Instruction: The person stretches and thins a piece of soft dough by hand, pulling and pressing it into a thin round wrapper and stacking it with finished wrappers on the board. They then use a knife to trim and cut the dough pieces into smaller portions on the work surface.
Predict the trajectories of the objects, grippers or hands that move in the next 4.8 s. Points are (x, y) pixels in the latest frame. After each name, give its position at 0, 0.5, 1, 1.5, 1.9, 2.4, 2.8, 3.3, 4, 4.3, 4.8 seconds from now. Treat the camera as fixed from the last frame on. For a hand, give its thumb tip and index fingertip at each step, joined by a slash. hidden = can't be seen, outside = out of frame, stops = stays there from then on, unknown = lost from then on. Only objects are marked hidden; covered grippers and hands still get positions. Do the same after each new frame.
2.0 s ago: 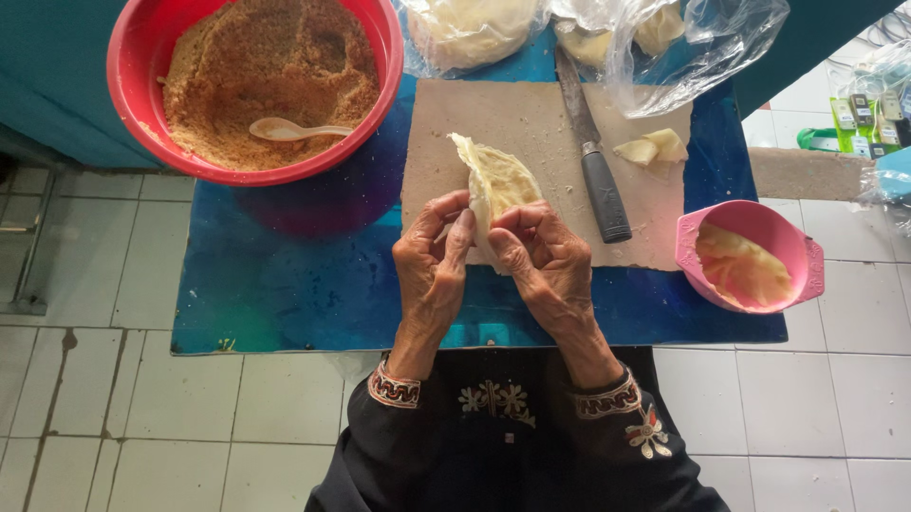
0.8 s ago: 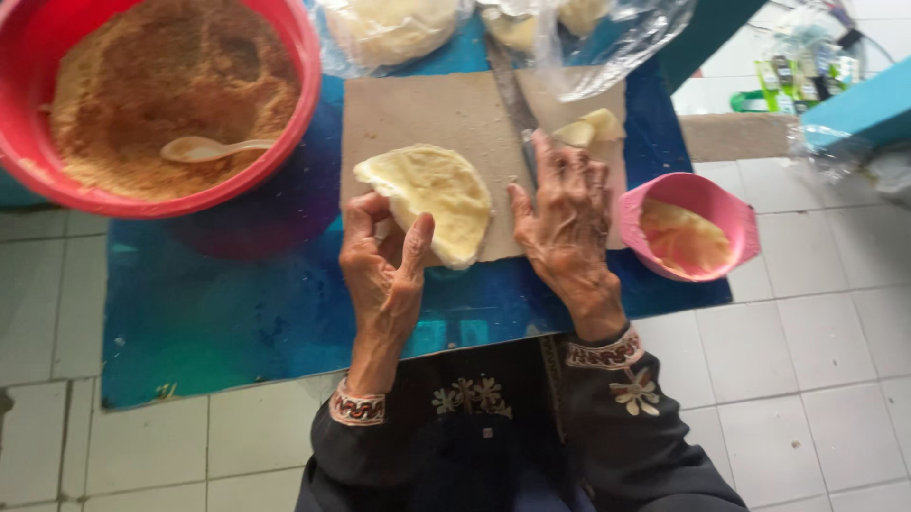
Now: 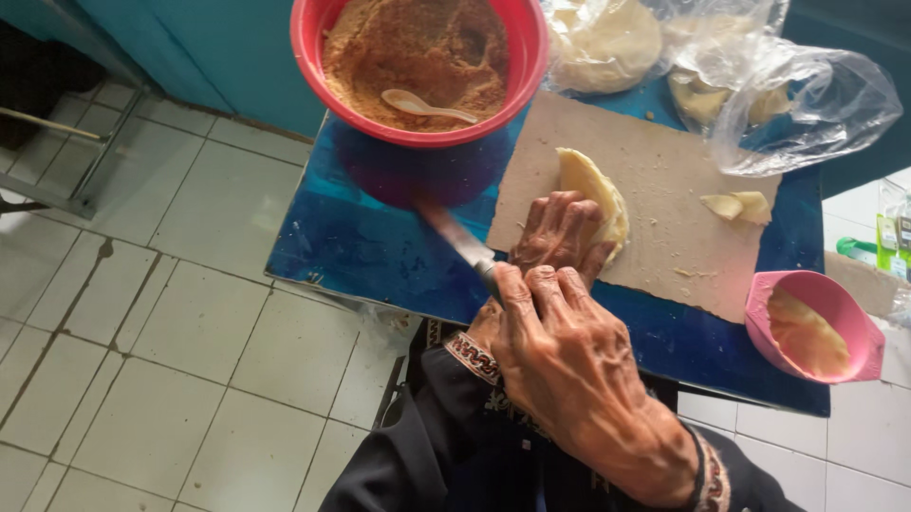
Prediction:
stack of round dough wrappers: (595, 196) (595, 196) (590, 220) (575, 209) (573, 218) (562, 225) (560, 225) (579, 205) (566, 219) (565, 216) (536, 209)
knife with dark handle: (481, 260) (497, 227) (461, 209) (466, 202) stops
small pink bowl: (813, 327) (813, 327) (813, 327) (813, 327) (813, 327) (813, 327) (806, 314) (822, 301) stops
left hand: (608, 244)/(593, 213) (611, 250)/(596, 217) (572, 236)/(577, 220) (564, 229)/(556, 217) (558, 232)/(549, 221) (546, 232)/(525, 228) (531, 221)/(524, 222) (568, 230)/(561, 217) (560, 219)/(552, 203) (558, 224)/(547, 210) (514, 195)/(511, 196)
right hand: (518, 331)/(510, 262) (505, 232)/(507, 195) (420, 247)/(443, 201) (572, 241)/(585, 221) (593, 238)/(578, 240) (709, 359)/(780, 343) (785, 364)/(814, 364) (569, 236)/(580, 216) (594, 222)/(581, 217) (595, 215)/(583, 215) (688, 194)/(669, 190)

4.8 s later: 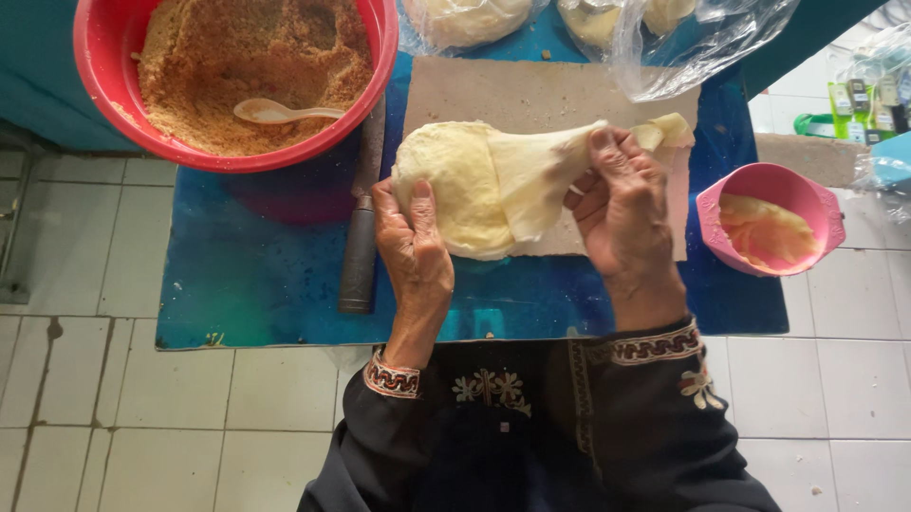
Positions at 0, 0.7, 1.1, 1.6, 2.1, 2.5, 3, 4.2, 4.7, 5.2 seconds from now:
stack of round dough wrappers: (453, 189) (444, 197) (412, 223) (424, 221) (422, 206) (429, 207) (428, 206) (432, 215) (438, 217) (443, 225)
thin round dough wrapper: (541, 174) (640, 77) (521, 149) (516, 175) stops
left hand: (422, 180)/(423, 182) (407, 191)/(401, 184) (373, 225)/(367, 213) (387, 226)/(391, 208) (418, 229)/(425, 213) (433, 231)/(431, 210) (423, 220)/(424, 199) (460, 245)/(409, 217) (437, 225)/(431, 215) (431, 226)/(431, 216)
right hand: (608, 132)/(589, 132) (658, 28)/(652, 30) (532, 204)/(522, 194) (581, 177)/(585, 156) (451, 250)/(449, 225) (468, 241)/(459, 232) (470, 228)/(460, 228) (459, 227)/(465, 217) (459, 225)/(465, 193) (471, 208)/(468, 194)

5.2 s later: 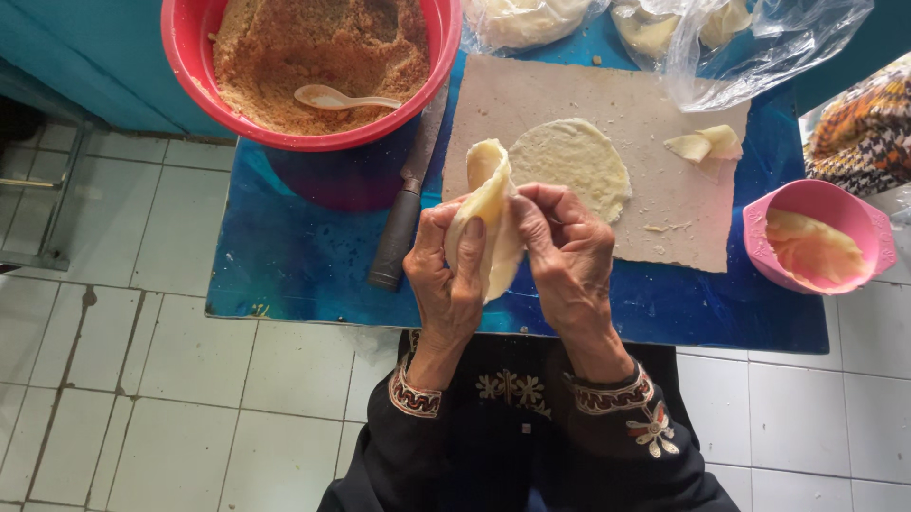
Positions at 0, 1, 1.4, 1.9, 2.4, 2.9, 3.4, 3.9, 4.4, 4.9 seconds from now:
stack of round dough wrappers: (487, 220) (486, 227) (479, 226) (471, 223) (476, 224) (471, 218) (472, 229) (462, 231) (470, 252) (466, 318)
thin round dough wrapper: hidden hidden hidden hidden hidden hidden (567, 233) (550, 237) (539, 254) (568, 315)
left hand: (476, 221)/(475, 211) (464, 216)/(457, 214) (459, 217)/(438, 204) (451, 219)/(451, 207) (454, 215)/(457, 203) (437, 204)/(442, 194) (422, 204)/(435, 199) (423, 210)/(437, 204) (424, 216)/(439, 210) (428, 286)/(433, 276)
right hand: (516, 206)/(513, 192) (518, 224)/(517, 217) (521, 229)/(512, 208) (512, 228)/(504, 206) (510, 232)/(490, 213) (527, 223)/(525, 209) (618, 224)/(608, 216) (575, 260)/(567, 219) (591, 280)/(607, 245) (538, 392)/(482, 324)

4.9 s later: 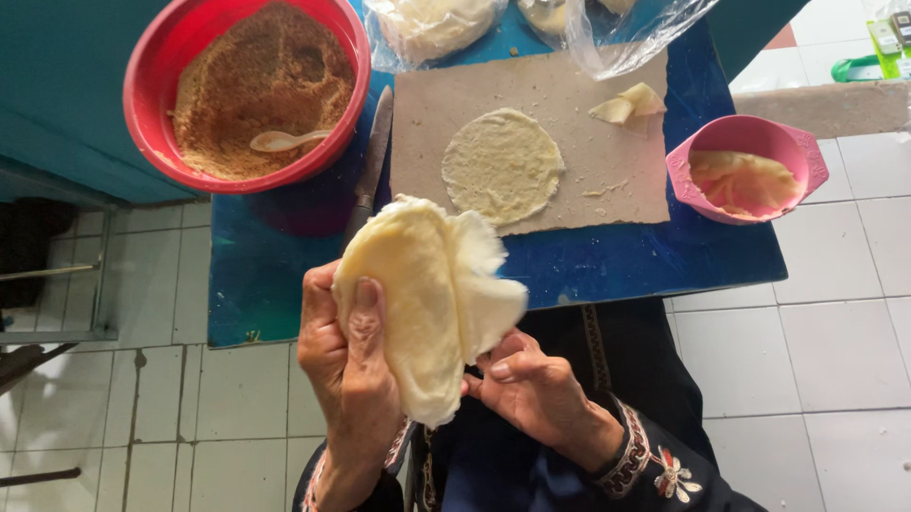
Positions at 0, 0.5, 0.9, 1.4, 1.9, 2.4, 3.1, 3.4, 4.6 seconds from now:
stack of round dough wrappers: (410, 306) (409, 372) (430, 411) (443, 432) (440, 429) (438, 431) (479, 309) stops
thin round dough wrapper: (487, 284) (491, 325) (527, 331) (579, 106) (501, 143) (500, 168) stops
left hand: (366, 284)/(376, 275) (358, 360)/(362, 350) (369, 385)/(381, 375) (407, 406)/(418, 398) (409, 408)/(419, 400) (406, 409)/(419, 400) (431, 361)/(441, 313) (443, 355)/(439, 314) (456, 352)/(436, 322)
right hand: (504, 363)/(455, 312) (515, 335)/(507, 311) (572, 304)/(560, 279) (606, 82)/(599, 69) (515, 182)/(499, 162) (497, 227)/(500, 188) (506, 287)/(519, 234) (494, 286)/(501, 236) (505, 329)/(500, 320)

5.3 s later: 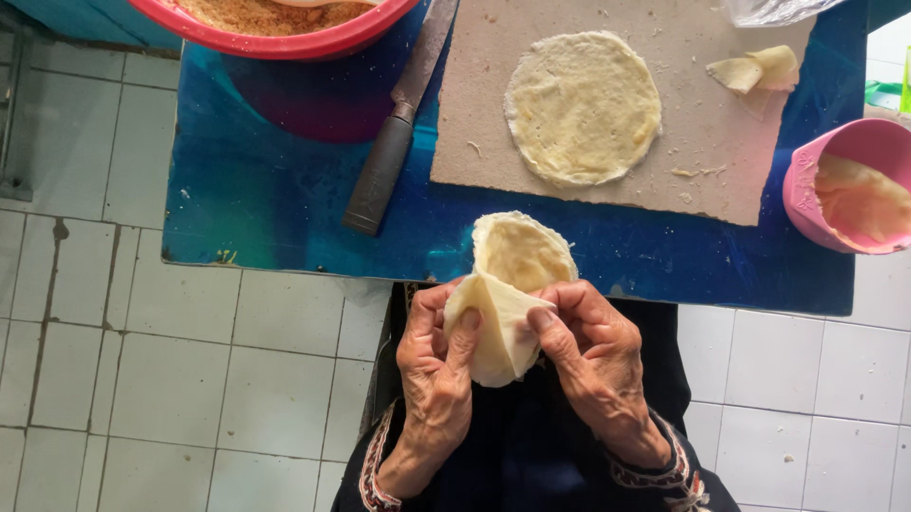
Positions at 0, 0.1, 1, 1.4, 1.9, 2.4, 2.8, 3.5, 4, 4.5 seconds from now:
stack of round dough wrappers: (507, 294) (513, 295) (507, 307) (526, 305) (523, 326) (481, 348) (471, 349) (375, 376) (374, 375) (383, 373)
thin round dough wrapper: hidden hidden hidden hidden hidden (556, 340) (589, 349) (736, 113) (589, 83) (589, 99)
left hand: (472, 318)/(471, 294) (487, 323)/(481, 304) (482, 316)/(477, 302) (531, 344)/(501, 295) (527, 345)/(519, 337) (440, 320)/(446, 306) (412, 311)/(423, 299) (316, 349)/(326, 330) (322, 351)/(331, 334) (334, 351)/(344, 334)
right hand: (532, 317)/(527, 303) (526, 326)/(527, 296) (551, 317)/(535, 305) (538, 332)/(535, 318) (545, 345)/(545, 312) (591, 333)/(578, 320) (659, 316)/(647, 302) (816, 40)/(796, 28) (573, 142)/(575, 132) (542, 179)/(551, 153)

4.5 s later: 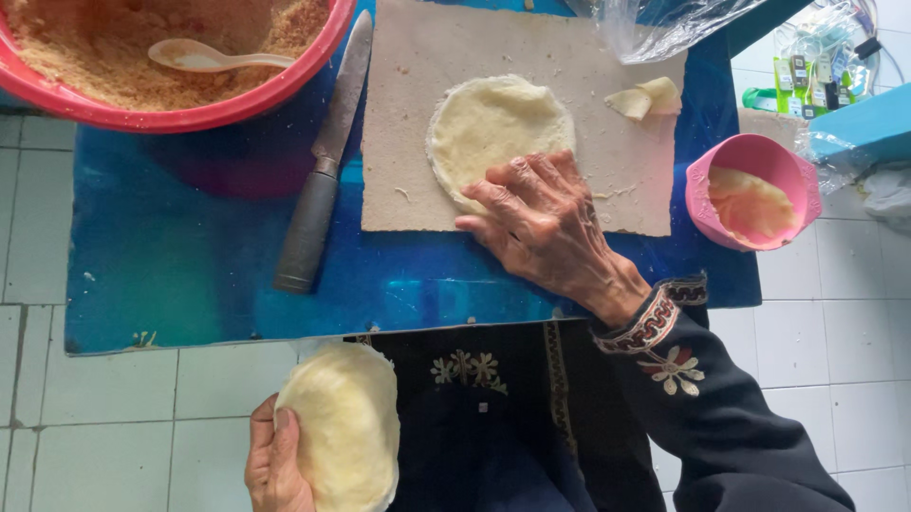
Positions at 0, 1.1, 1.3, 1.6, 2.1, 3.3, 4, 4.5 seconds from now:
stack of round dough wrappers: (342, 427) (454, 380) (476, 297) (453, 283) (459, 283) (460, 296) (466, 300) (474, 309)
left hand: (285, 413)/(294, 392) (374, 379)/(410, 334) (406, 354)/(424, 305) (430, 342)/(428, 311) (447, 351)/(436, 324) (443, 345)/(424, 314) (453, 356)/(425, 328) (458, 348)/(447, 344)
right hand: (471, 214)/(474, 190) (495, 348)/(496, 275) (502, 268)/(531, 198) (477, 309)/(488, 258) (456, 353)/(467, 326) (487, 312)/(484, 307) (464, 336)/(469, 324) (478, 332)/(482, 306)

